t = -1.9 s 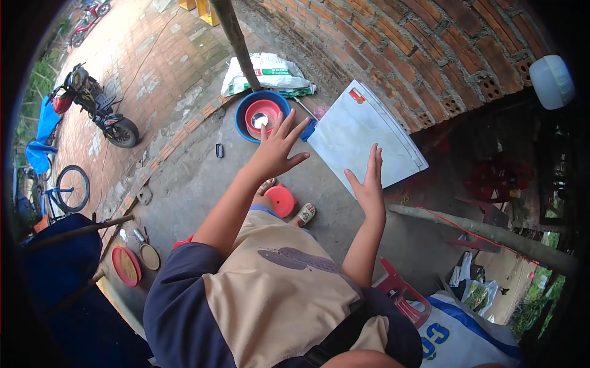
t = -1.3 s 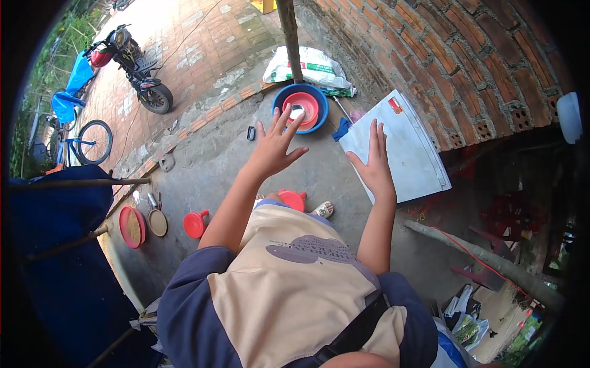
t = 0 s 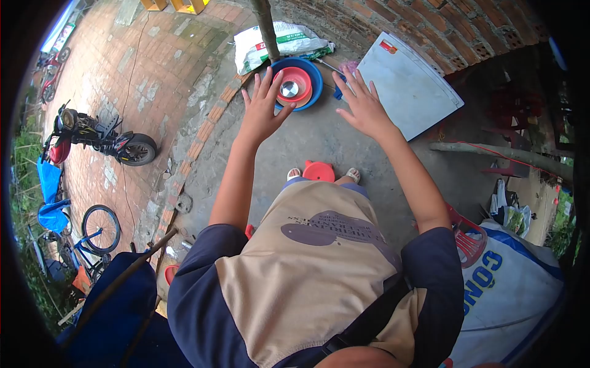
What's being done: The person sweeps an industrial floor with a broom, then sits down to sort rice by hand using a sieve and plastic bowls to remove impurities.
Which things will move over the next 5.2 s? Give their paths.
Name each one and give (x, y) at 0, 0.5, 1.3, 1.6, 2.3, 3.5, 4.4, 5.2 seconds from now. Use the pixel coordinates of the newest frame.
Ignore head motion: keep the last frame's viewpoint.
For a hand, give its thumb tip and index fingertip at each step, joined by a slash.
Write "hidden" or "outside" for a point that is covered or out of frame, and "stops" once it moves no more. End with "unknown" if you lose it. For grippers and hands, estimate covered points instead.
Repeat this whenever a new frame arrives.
right hand: (341, 112)/(341, 75) (364, 102)/(367, 69) (348, 83)/(339, 60) (354, 97)/(350, 80) (372, 114)/(387, 107) (360, 116)/(377, 108) (344, 120)/(348, 120) (325, 110)/(328, 102)

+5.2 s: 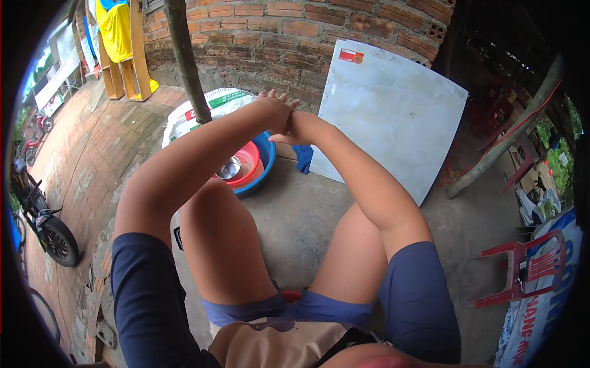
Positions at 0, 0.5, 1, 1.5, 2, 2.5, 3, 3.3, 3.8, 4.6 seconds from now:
small steel cup: (229, 167) (229, 167) (229, 167) (230, 164) (233, 169) (235, 167) (278, 177) (275, 174) (294, 164) (286, 139)
left hand: (281, 130)/(298, 100) (269, 156)/(283, 124) (271, 159)/(275, 133) (239, 170)/(238, 157) (246, 178)/(243, 175) (246, 162)/(242, 161) (275, 192)/(280, 190) (269, 191)/(274, 189) (287, 171)/(289, 171) (282, 147)/(294, 165)
right hand: (275, 141)/(279, 129) (291, 157)/(280, 132) (303, 176)/(308, 158) (311, 205)/(317, 193) unknown

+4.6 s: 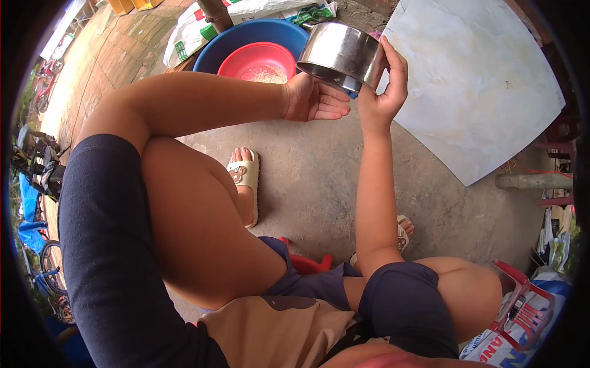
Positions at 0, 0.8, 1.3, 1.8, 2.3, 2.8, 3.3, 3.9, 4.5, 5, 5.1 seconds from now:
small steel cup: (339, 59) (390, 68) (357, 126) (350, 120) (324, 94) stops
red plastic bowl: (257, 66) (257, 66) (257, 66) (257, 66) (257, 66) (258, 73) (258, 75) (249, 36) (370, 74) (396, 87) (394, 85)
left hand: (330, 67)/(345, 99) (293, 112)/(293, 119) (274, 117)/(279, 122) (262, 118)/(277, 119) (274, 100)/(281, 95) (275, 104)/(273, 88) (286, 96)/(279, 94) (254, 66)/(254, 65) (344, 122)/(341, 117) (354, 79)/(360, 57) (352, 49)/(345, 23)
right hand: (368, 67)/(382, 41) (399, 89)/(394, 81) (353, 129)/(345, 124) (339, 125)/(332, 125) (323, 108)/(320, 109) (317, 105)/(315, 105) (308, 104)/(304, 104) (326, 115)/(319, 115) (441, 86)/(428, 77) (453, 104)/(451, 96) (451, 104)/(448, 97)

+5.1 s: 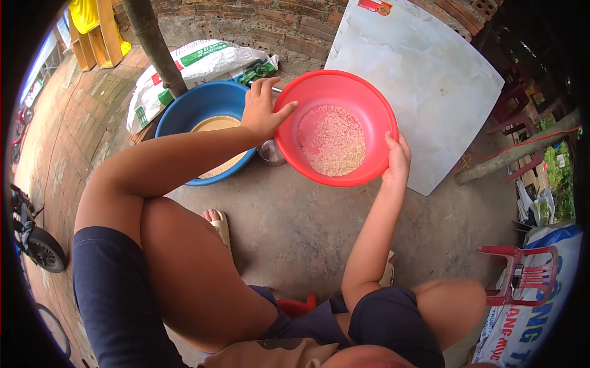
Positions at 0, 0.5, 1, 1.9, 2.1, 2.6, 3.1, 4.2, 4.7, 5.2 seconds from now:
red plastic bowl: (335, 128) (333, 145) (301, 159) (342, 210) stops
round tan sieve tray: (218, 138) (218, 138) (218, 138) (218, 138) (218, 138) (215, 144) (215, 152) (204, 111) (269, 75) (371, 198)
left hand: (293, 106)/(284, 83) (279, 142)/(280, 128) (257, 148)/(257, 136) (219, 169)/(222, 159) (208, 156)/(210, 144) (233, 162)/(237, 156) (237, 169)/(237, 167) (215, 116)/(210, 116) (274, 89)/(267, 81) (335, 223)/(338, 219)
right hand: (388, 131)/(385, 125) (388, 142)/(378, 140) (364, 148)/(357, 146) (369, 169)/(372, 162) (306, 167)/(309, 151) unknown

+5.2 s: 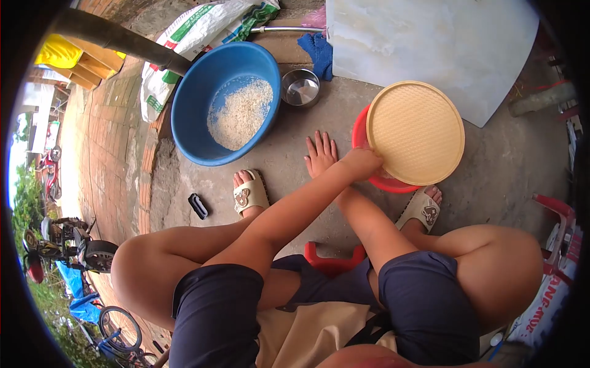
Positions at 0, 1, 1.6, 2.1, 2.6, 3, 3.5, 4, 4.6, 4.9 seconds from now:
round tan sieve tray: (416, 132) (412, 135) (412, 135) (412, 135) (412, 135) (418, 136) (415, 131) (405, 119) (397, 112) (368, 80)
left hand: (376, 167)/(379, 161) (239, 120)/(216, 115) (253, 123)/(251, 125) (218, 102)/(221, 104) (283, 68)/(278, 63) (365, 118)/(363, 119) (365, 142)/(363, 136) (365, 150)/(362, 146) (370, 146)/(360, 119) (328, 88)/(331, 82)

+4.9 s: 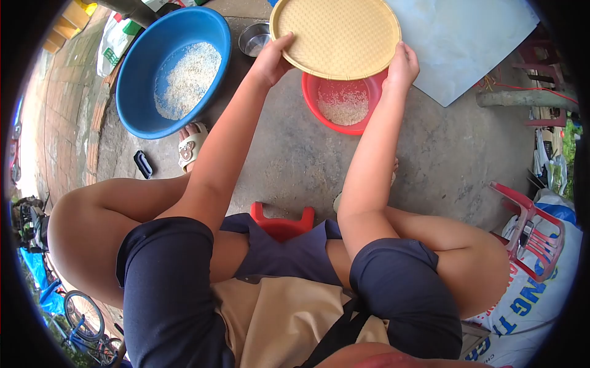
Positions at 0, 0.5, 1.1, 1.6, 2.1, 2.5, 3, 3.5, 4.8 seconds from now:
red plastic bowl: (345, 99) (348, 88) (382, 11) outside (138, 22) (101, 40) (145, 38) outside (439, 117)
round tan sieve tray: (336, 32) (278, 18) (330, 93) (338, 109) stops
left hand: (291, 36)/(296, 33) outside (303, 58)/(302, 60) (181, 9)/outside (116, 58)/(110, 40) (84, 67)/(67, 64) (144, 67)/(151, 64) (253, 2)/(266, 14) (374, 28)/(378, 26)
right hand: (406, 45)/(402, 44) (382, 85)/(398, 90) (438, 47)/(440, 43) outside (198, 57)/(212, 34) (204, 72)/(209, 63) (232, 26)/(218, 32) outside (421, 112)/(414, 104)

